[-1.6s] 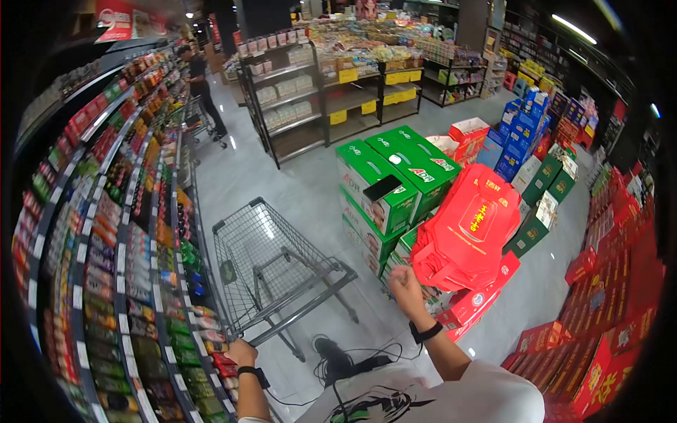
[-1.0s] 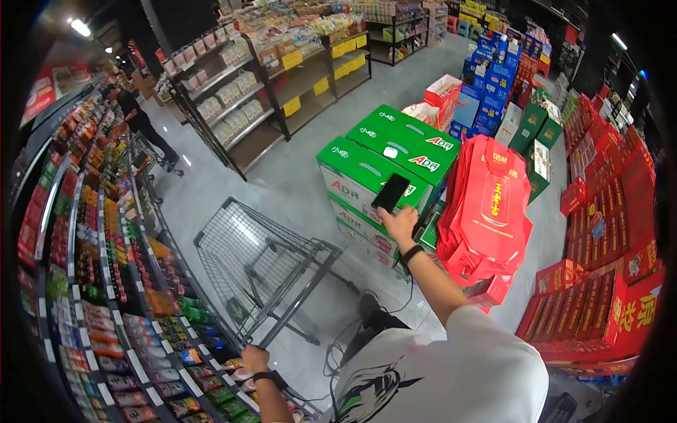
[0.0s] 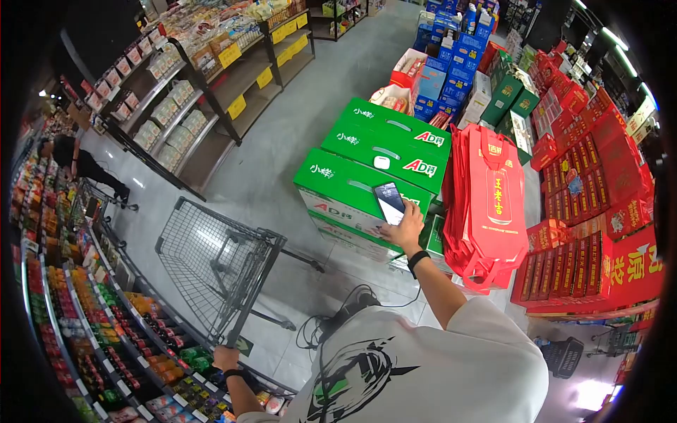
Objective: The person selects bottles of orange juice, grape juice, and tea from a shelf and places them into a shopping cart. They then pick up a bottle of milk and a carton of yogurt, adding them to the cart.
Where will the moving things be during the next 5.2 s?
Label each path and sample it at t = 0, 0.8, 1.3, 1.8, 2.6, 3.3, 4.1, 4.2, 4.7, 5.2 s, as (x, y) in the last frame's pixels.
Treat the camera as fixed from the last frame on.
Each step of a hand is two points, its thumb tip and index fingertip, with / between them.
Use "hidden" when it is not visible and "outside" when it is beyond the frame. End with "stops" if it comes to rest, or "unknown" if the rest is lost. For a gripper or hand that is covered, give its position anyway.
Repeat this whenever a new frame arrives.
gray wire shopping cart: (217, 266) (205, 252) (193, 237) (167, 230) (142, 239) (122, 229) (112, 229) (117, 229) (171, 208) (171, 208)
black smartphone: (389, 203) (378, 199) (342, 194) hidden hidden hidden hidden hidden hidden hidden
left hand: (233, 352)/(227, 351) (212, 328)/(210, 326) (218, 320)/(217, 320) (207, 302)/(207, 303) (185, 355)/(185, 354) (167, 330)/(171, 330) (139, 318)/(142, 318) (130, 323)/(133, 322) (96, 314)/(97, 312) (88, 297)/(92, 297)
right hand: (385, 225)/(405, 200) (387, 221)/(404, 192) (225, 256)/(218, 234) (210, 247)/(214, 236) (176, 219)/(179, 215) (150, 212)/(150, 211) (135, 208)/(135, 208) (141, 206)/(141, 204) (80, 323)/(80, 324) (75, 310)/(74, 310)

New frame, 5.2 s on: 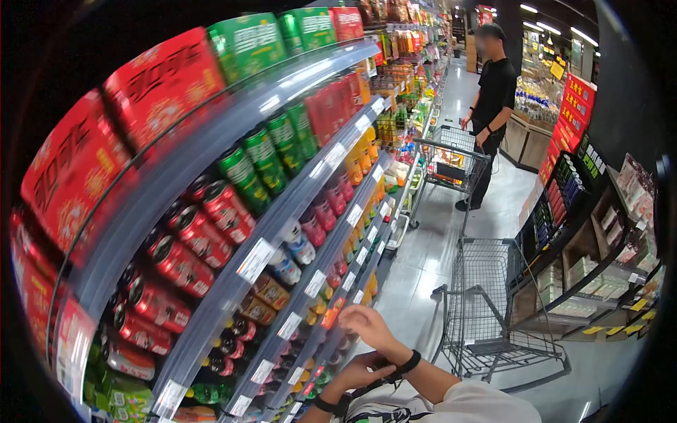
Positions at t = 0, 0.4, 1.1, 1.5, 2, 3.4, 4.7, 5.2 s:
orange juice bottle: hidden (372, 150) (372, 150) (372, 150) (371, 143) (389, 295) (362, 302) (399, 273)
left hand: (394, 368)/(391, 359) (421, 321)/(413, 322) (368, 293)/(368, 291) (377, 264)/(376, 265) (378, 265)/(377, 266) (396, 290)/(378, 265) (369, 296)/(354, 278) (375, 297)/(360, 281)
right hand: (345, 322)/(343, 317) (372, 270)/(372, 266) (378, 218)/(377, 213) (390, 156)/(392, 147) (368, 132)/(370, 134) (391, 276)/(378, 296) (372, 274)/(355, 299) (406, 256)/(394, 281)

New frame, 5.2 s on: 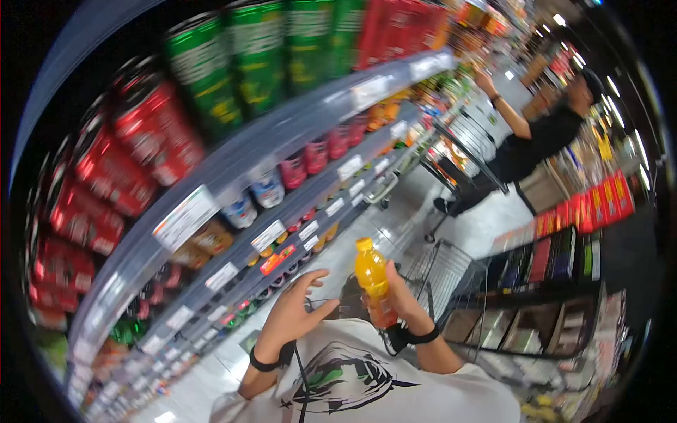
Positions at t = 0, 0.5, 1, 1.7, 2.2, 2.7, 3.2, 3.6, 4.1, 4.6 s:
orange juice bottle: (374, 282) (457, 270) (440, 264) (433, 267) (427, 273) stops
orange juice bottle: (392, 103) (392, 103) (392, 103) (392, 103) (392, 103) (392, 103) (392, 103) (391, 103) (424, 104) (441, 153)
left hand: (334, 304)/(324, 273) (363, 295)/(359, 283) (394, 268)/(381, 267) (407, 261)/(396, 258) (395, 262)/(382, 258) (362, 297)/(350, 294) (379, 280)/(372, 291) (396, 267)/(384, 279) (405, 259)/(397, 262) (408, 268)/(403, 267)
right hand: (390, 261)/(362, 279) (462, 263)/(451, 276) (435, 261)/(435, 275) (430, 265)/(427, 274) (451, 232)/(453, 228) (425, 180)/(428, 171) (395, 104)/(406, 87) (386, 106)/(385, 93) (417, 107)/(418, 103) (439, 164)/(430, 151)

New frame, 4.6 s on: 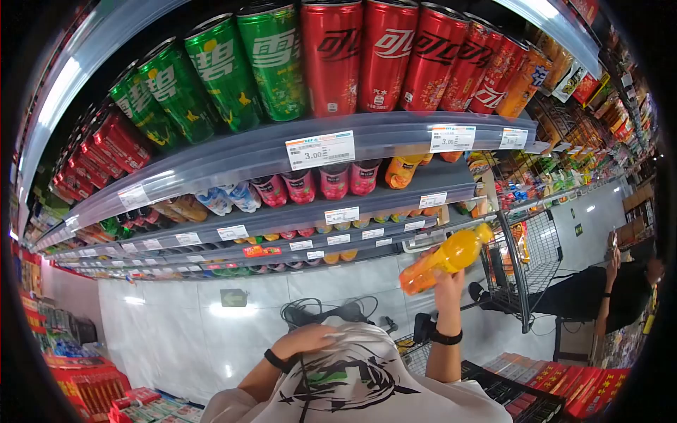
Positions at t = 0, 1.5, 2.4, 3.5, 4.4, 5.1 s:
orange juice bottle: (446, 259) (182, 321) (162, 320) (413, 379) (390, 355) (393, 356)
left hand: (335, 342)/(336, 337) (175, 322)/(174, 290) (155, 321)/(154, 294) (375, 343)/(369, 341) (402, 345)/(397, 345) (322, 354)/(338, 349)
right hand: (433, 271)/(438, 249) (202, 313)/(203, 304) (186, 294)/(184, 286) (412, 370)/(420, 375) (390, 349)/(392, 354) (451, 332)/(468, 331)

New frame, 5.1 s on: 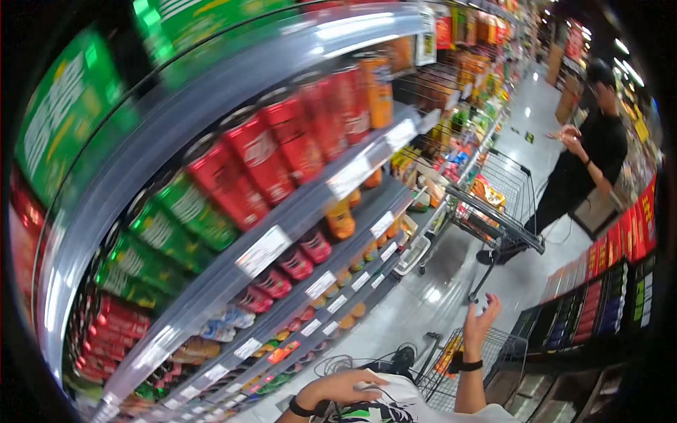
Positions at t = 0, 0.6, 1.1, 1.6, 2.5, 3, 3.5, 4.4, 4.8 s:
orange juice bottle: (340, 219) (340, 219) (349, 226) (404, 246) (330, 378) (279, 385) (272, 387) (296, 372) (391, 359)
left hand: (376, 395)/(388, 384) outside outside outside (322, 384)/(308, 358) (270, 387)/(258, 359) (260, 387)/(255, 367) (299, 367)/(287, 350) (388, 356)/(381, 330)
right hand: (474, 307)/(488, 294) (328, 229)/(352, 202) (342, 220)/(351, 209) (401, 255)/(402, 248) (342, 373)/(322, 364) (293, 368)/(281, 371) (287, 369)/(276, 369) (307, 371)/(302, 361) (398, 360)/(384, 349)

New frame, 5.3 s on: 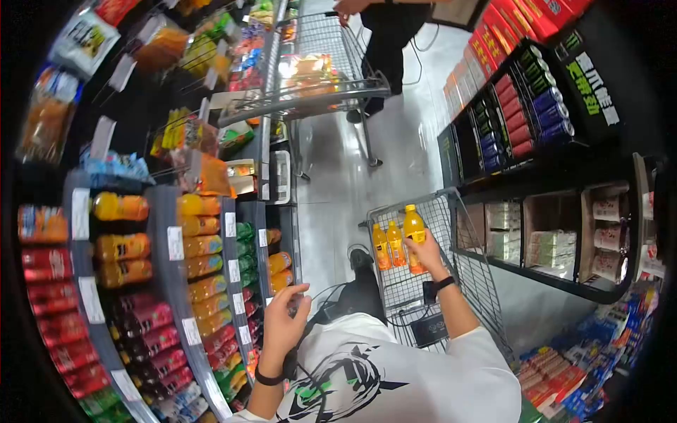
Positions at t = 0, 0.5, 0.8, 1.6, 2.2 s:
orange juice bottle: (416, 238) (413, 238) (409, 237) (406, 250) (406, 250)
left hand: (307, 301)/(305, 290) (328, 287)/(324, 273) (333, 293)/(328, 278) (280, 366)/(279, 349) (267, 421)/(263, 411)
right hand: (404, 242)/(413, 232) (406, 241)/(413, 234) (404, 240)/(411, 233) (383, 234)/(396, 221) (155, 337)/(136, 316)

